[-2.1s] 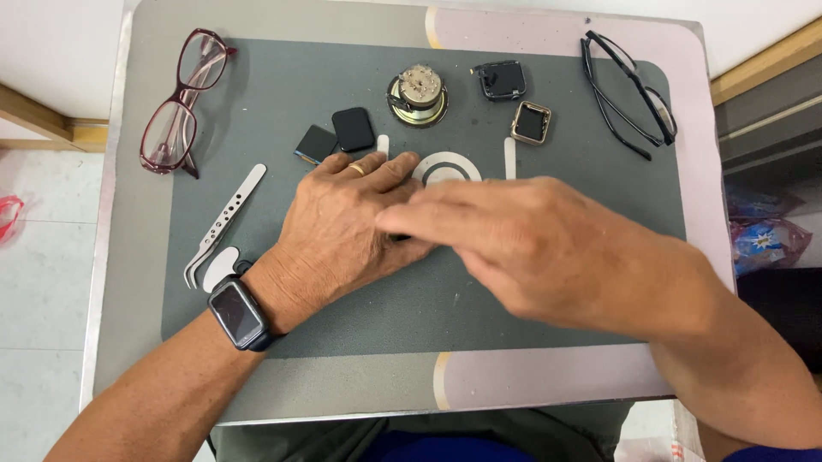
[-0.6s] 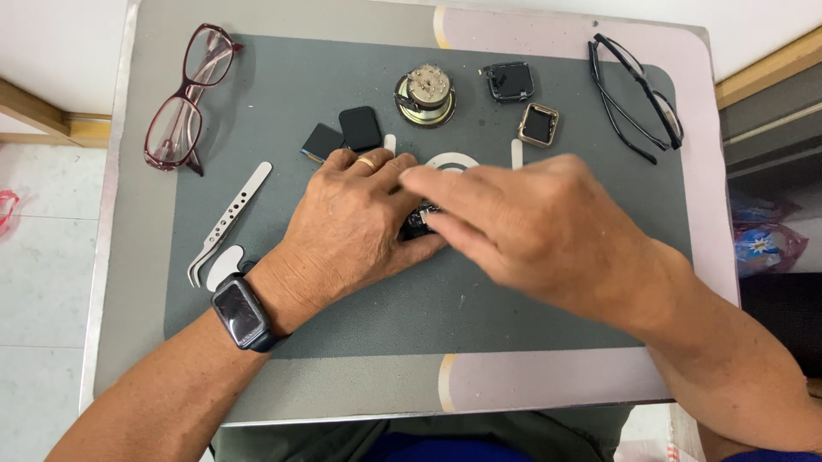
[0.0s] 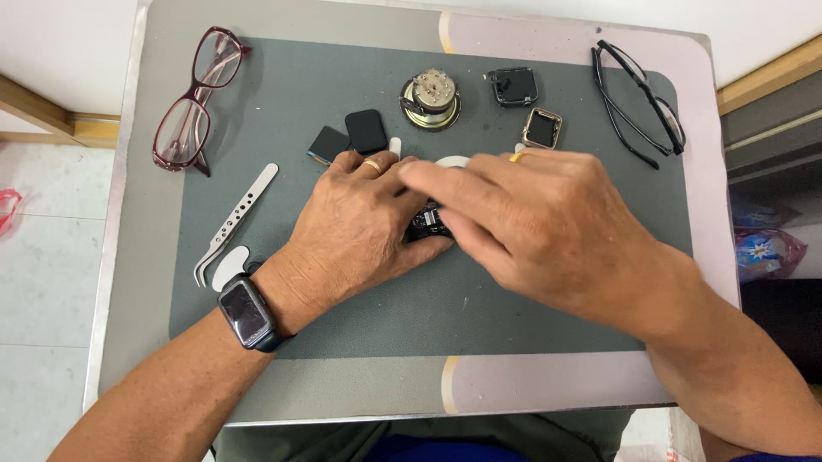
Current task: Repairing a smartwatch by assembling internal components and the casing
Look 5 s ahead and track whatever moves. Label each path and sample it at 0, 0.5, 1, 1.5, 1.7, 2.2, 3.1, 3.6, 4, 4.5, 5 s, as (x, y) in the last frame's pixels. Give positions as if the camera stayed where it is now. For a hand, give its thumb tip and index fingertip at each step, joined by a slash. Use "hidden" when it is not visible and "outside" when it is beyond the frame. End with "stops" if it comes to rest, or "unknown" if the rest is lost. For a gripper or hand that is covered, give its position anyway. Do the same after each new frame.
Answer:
left hand: (453, 233)/(428, 186) (453, 231)/(424, 191) (457, 230)/(424, 190) (452, 232)/(424, 190) (451, 232)/(415, 203) (454, 233)/(423, 188) (447, 235)/(420, 187) (445, 235)/(418, 183) (452, 227)/(422, 188) (451, 233)/(415, 184) (453, 227)/(414, 194)
right hand: (455, 189)/(415, 172) (441, 221)/(405, 178) (461, 219)/(410, 200) (452, 219)/(431, 197) (463, 229)/(404, 210) (454, 211)/(439, 191) (453, 221)/(426, 194) (467, 210)/(419, 193) (466, 216)/(398, 193) (453, 201)/(427, 175) (465, 218)/(401, 191)

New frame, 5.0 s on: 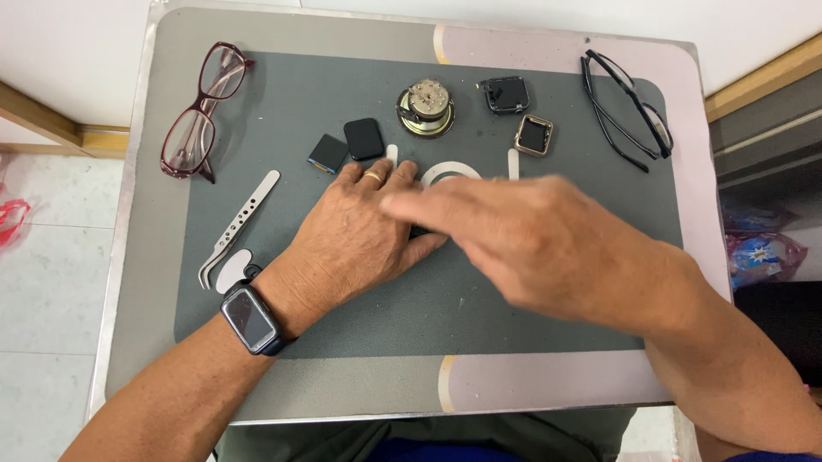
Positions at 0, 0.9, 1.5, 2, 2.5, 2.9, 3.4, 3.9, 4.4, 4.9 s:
open black smartwatch body with exposed internals: (419, 228) (427, 214) (427, 215) (426, 217) (421, 219) (426, 216) (426, 221) (425, 217) (425, 225) (424, 217)
right hand: (456, 218)/(394, 192) (450, 206)/(433, 177) (447, 210)/(435, 182) (467, 207)/(414, 169) (443, 195)/(417, 172) (446, 204)/(421, 161) (461, 211)/(403, 182) (446, 199)/(430, 171) (461, 215)/(402, 187) (450, 197)/(419, 177)

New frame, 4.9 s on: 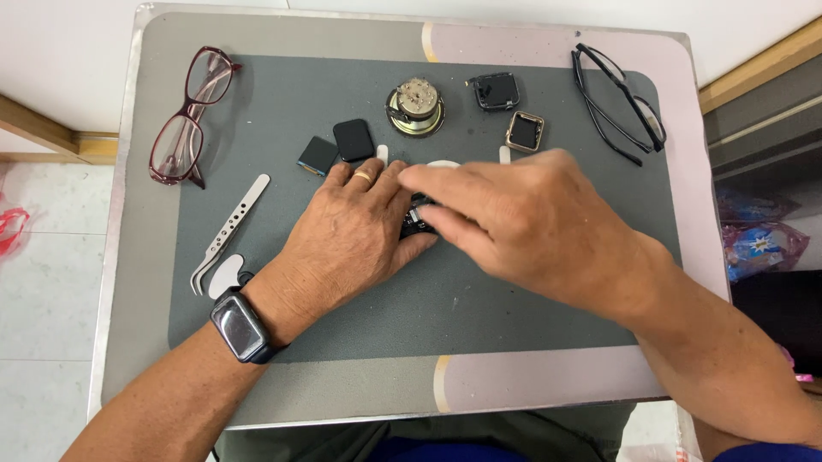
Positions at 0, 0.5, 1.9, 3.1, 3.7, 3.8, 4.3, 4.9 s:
right hand: (438, 197)/(405, 178) (440, 200)/(397, 181) (438, 198)/(390, 169) (436, 201)/(401, 174) (436, 208)/(384, 176) (435, 196)/(401, 168) (444, 207)/(389, 173) (436, 197)/(391, 167)

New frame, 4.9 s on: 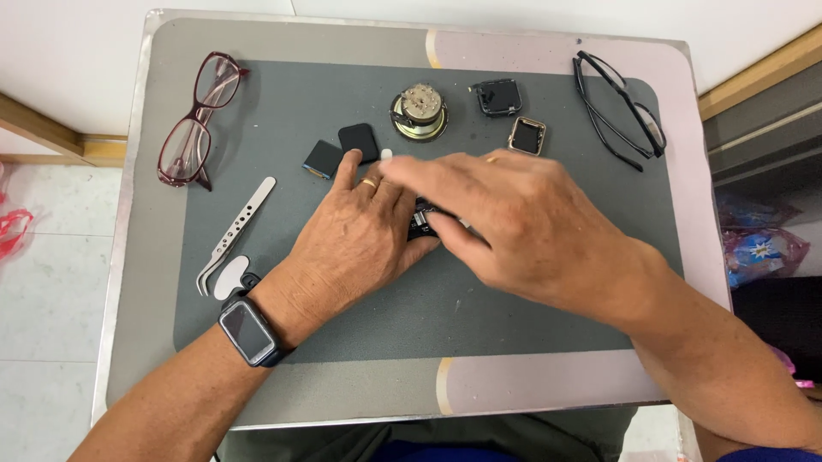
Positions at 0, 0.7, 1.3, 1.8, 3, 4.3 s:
right hand: (440, 200)/(396, 170) (447, 203)/(388, 179) (440, 201)/(394, 173) (437, 205)/(405, 163) (438, 213)/(402, 157) (440, 210)/(403, 153)

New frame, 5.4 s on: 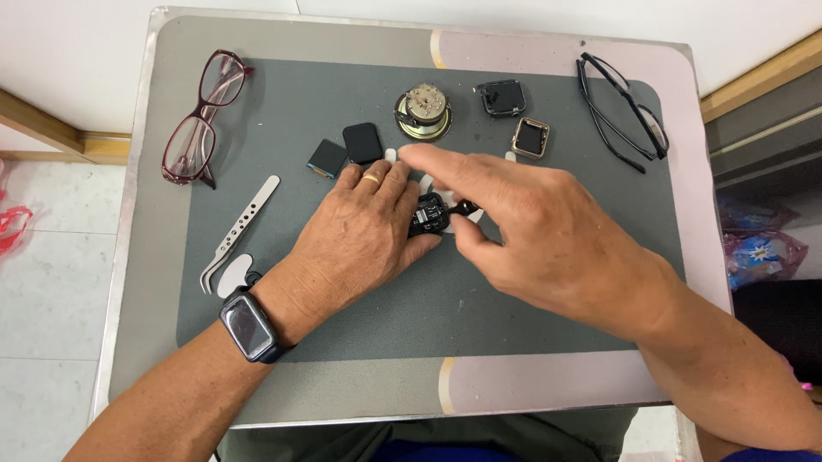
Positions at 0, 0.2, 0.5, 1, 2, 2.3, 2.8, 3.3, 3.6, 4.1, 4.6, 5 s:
right hand: (458, 213)/(408, 148) (458, 202)/(414, 145) (465, 216)/(400, 159) (466, 214)/(410, 157) (446, 193)/(420, 151) (436, 197)/(417, 148) (450, 219)/(402, 154) (454, 208)/(415, 138) (461, 206)/(411, 145) (462, 212)/(406, 151) (460, 207)/(409, 152) (456, 202)/(410, 150)

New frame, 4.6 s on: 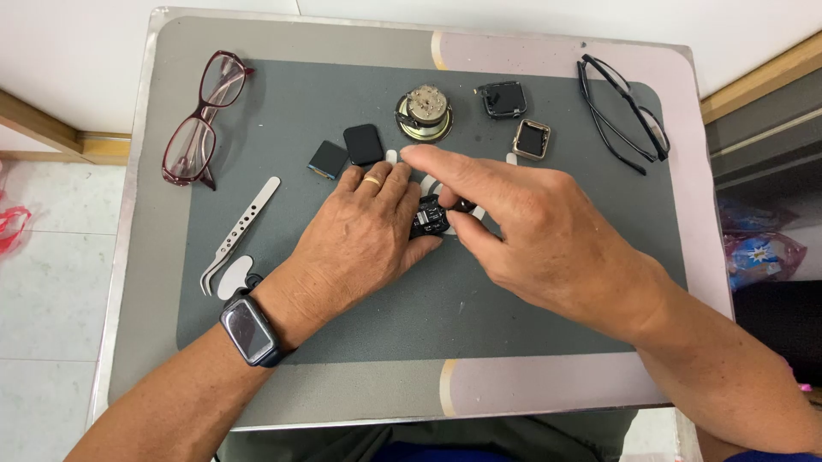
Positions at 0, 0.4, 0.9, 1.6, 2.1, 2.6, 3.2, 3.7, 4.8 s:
small black precision screwdriver: (467, 205) (469, 204) (469, 202) (465, 210) (461, 228) (470, 207) (468, 205) (469, 203) (536, 213)
left hand: (441, 239)/(409, 193) (441, 240)/(410, 192) (440, 240)/(410, 191) (438, 239)/(412, 188) (442, 238)/(416, 185) (438, 239)/(410, 190) (441, 238)/(411, 189) (440, 239)/(411, 189) (443, 237)/(431, 184)
right hand: (460, 209)/(410, 154) (457, 204)/(410, 153) (458, 201)/(413, 153) (437, 209)/(420, 166) (450, 219)/(398, 172) (453, 205)/(413, 161) (462, 204)/(412, 159) (463, 206)/(414, 156) (545, 270)/(540, 253)

